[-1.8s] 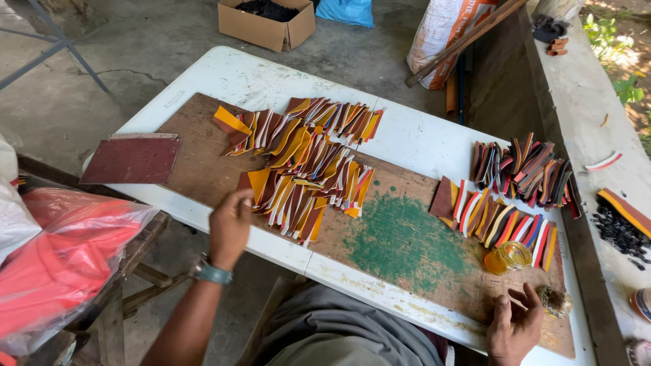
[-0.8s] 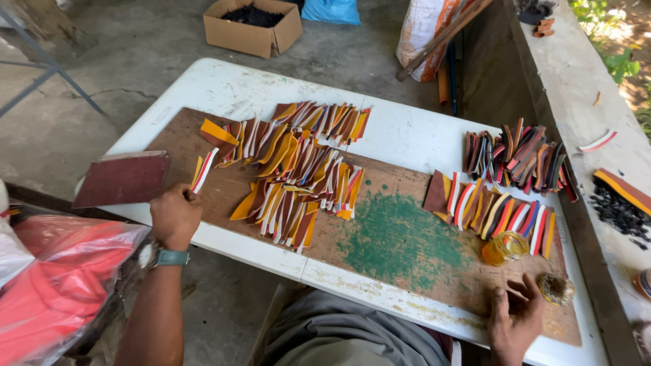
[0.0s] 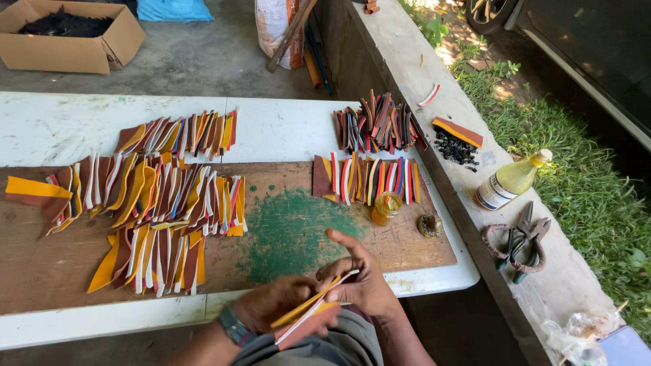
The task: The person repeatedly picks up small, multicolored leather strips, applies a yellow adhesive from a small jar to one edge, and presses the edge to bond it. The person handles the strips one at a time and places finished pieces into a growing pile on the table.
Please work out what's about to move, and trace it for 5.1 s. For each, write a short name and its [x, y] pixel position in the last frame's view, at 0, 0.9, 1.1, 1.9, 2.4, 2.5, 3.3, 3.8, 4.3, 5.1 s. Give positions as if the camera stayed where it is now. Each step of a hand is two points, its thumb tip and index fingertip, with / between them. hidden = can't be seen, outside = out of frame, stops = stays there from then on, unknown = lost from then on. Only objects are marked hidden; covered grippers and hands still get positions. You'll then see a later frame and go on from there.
yellow and brown leather piece with red-white edge: [308, 313] [324, 253] [327, 254] [323, 249] [312, 239] [313, 241] [329, 259] [325, 269] [320, 265] [317, 264]
left hand: [303, 287]/[329, 292] [328, 253]/[326, 240] [331, 249]/[327, 235] [307, 247]/[311, 247] [312, 231]/[318, 220] [317, 239]/[322, 226] [328, 255]/[337, 239] [322, 261]/[330, 247] [320, 257]/[328, 241] [313, 255]/[327, 240]
right hand: [328, 298]/[331, 234] [350, 269]/[365, 226] [351, 268]/[366, 232] [388, 231]/[388, 204] [396, 232]/[397, 201] [397, 230]/[399, 200] [357, 300]/[344, 256] [355, 281]/[353, 233] [342, 296]/[342, 250] [343, 273]/[349, 231]

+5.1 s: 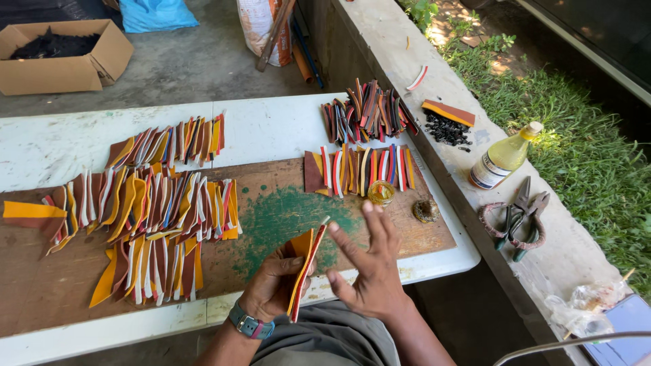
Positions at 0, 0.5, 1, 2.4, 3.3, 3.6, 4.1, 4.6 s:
yellow and brown leather piece with red-white edge: [303, 266] [300, 266] [301, 261] [296, 238] [299, 242] [300, 247] [284, 233] [290, 234]
left hand: [299, 257]/[313, 241] [300, 255]/[309, 241] [298, 252]/[305, 239] [296, 250]/[303, 234] [297, 250]/[303, 239] [297, 257]/[305, 242] [287, 245]/[293, 232] [290, 244]/[295, 231]
right hand: [328, 274]/[331, 231] [325, 298]/[312, 256] [321, 297]/[320, 252] [384, 208]/[383, 198] [327, 299]/[316, 252] [323, 279]/[319, 227] [366, 244]/[372, 212] [373, 220]/[375, 197]

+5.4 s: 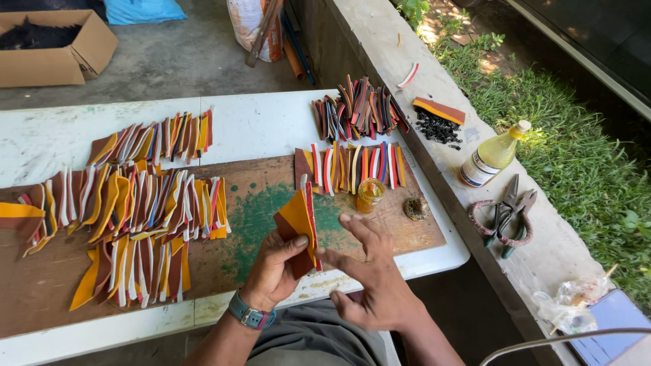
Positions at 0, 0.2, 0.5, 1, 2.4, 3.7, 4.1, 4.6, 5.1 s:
yellow and brown leather piece with red-white edge: [299, 230] [298, 226] [293, 229] [289, 231] [288, 241] [298, 256] [297, 251] [296, 247] [300, 268]
left hand: [302, 238]/[307, 226] [299, 238]/[304, 228] [296, 238]/[302, 224] [288, 242]/[295, 236] [289, 254]/[298, 243] [292, 264]/[303, 255] [290, 257]/[301, 250] [293, 256]/[299, 241] [291, 275]/[301, 254]
right hand: [337, 297]/[325, 253] [328, 292]/[317, 248] [330, 305]/[311, 267] [314, 322]/[306, 275] [309, 298]/[307, 255] [332, 266]/[327, 220] [320, 289]/[313, 245] [307, 323]/[299, 277] [325, 275]/[322, 228]

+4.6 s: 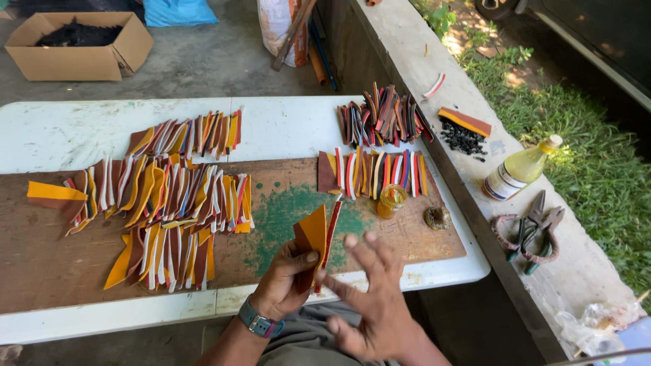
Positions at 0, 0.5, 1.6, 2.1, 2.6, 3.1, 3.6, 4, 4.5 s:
yellow and brown leather piece with red-white edge: [315, 244] [318, 264] [311, 241] [298, 231] [311, 232] [315, 220] [330, 184] [333, 183] [317, 176]
left hand: [312, 252]/[319, 238] [310, 270]/[320, 251] [310, 249]/[317, 234] [298, 233]/[299, 223] [300, 231]/[310, 223] [306, 222]/[316, 213] [323, 181]/[332, 180] [328, 183]/[335, 180] [291, 166]/[315, 157]
right hand: [327, 317]/[321, 272] [347, 271]/[346, 226] [332, 320]/[322, 276] [428, 231]/[429, 211] [434, 229]/[435, 211] [434, 230]/[435, 213] [435, 226]/[436, 211] [435, 229]/[434, 215] [427, 229]/[429, 214]

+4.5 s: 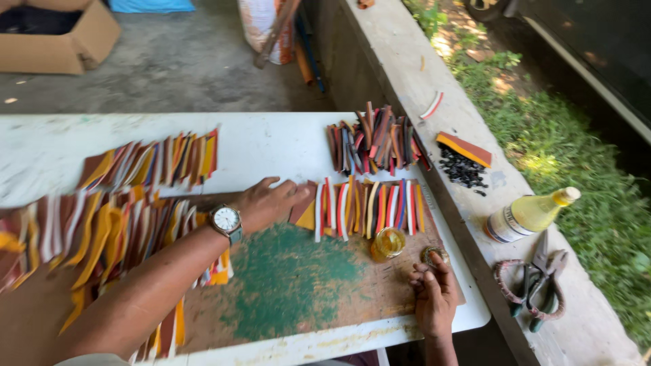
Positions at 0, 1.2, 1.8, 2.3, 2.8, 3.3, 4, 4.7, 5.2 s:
brown leather piece with yellow band and white edge: [60, 350] [60, 350] [64, 339] [63, 344] outside outside outside [320, 353] [325, 322]
left hand: [278, 204]/[306, 192] [80, 331]/[73, 316] [88, 332]/[85, 326] [56, 355]/[54, 346] [187, 354]/[196, 332] [292, 360]/[302, 345] [339, 365]/[341, 340] [330, 333]/[331, 316] [306, 317]/[303, 315]
right hand: [430, 273]/[433, 254] [422, 278]/[429, 261] [420, 279]/[427, 260] [421, 282]/[429, 263] [366, 323]/[389, 273] [329, 344]/[349, 268] [360, 338]/[373, 271] [342, 324]/[364, 270] [386, 290]/[406, 249]

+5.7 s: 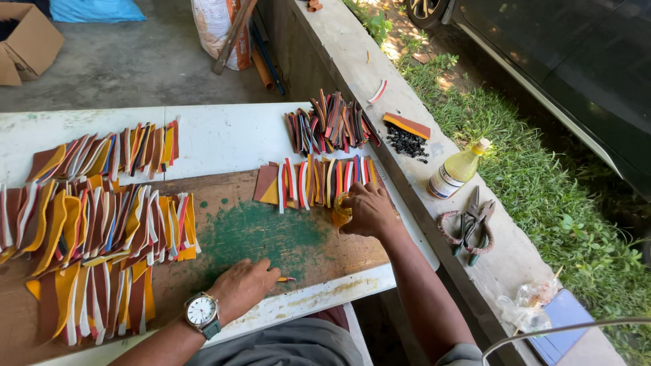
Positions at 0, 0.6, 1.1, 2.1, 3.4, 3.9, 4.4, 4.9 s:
brown leather piece with yellow band and white edge: [283, 279] [262, 265] [272, 276] [273, 285] [264, 276] [265, 273] [267, 270] [259, 262]
left hand: [265, 283]/[265, 282] [267, 253]/[273, 248] [277, 267]/[286, 252] [274, 273]/[283, 260] [266, 263]/[272, 255] [266, 261]/[271, 252] [266, 260]/[270, 253] [259, 251]/[259, 242]
right hand: [344, 234]/[343, 208] [349, 241]/[350, 213] [331, 298]/[318, 257] [302, 302]/[298, 251] [348, 231]/[343, 208] [344, 259]/[339, 229] [305, 318]/[293, 273] [287, 305]/[302, 256]

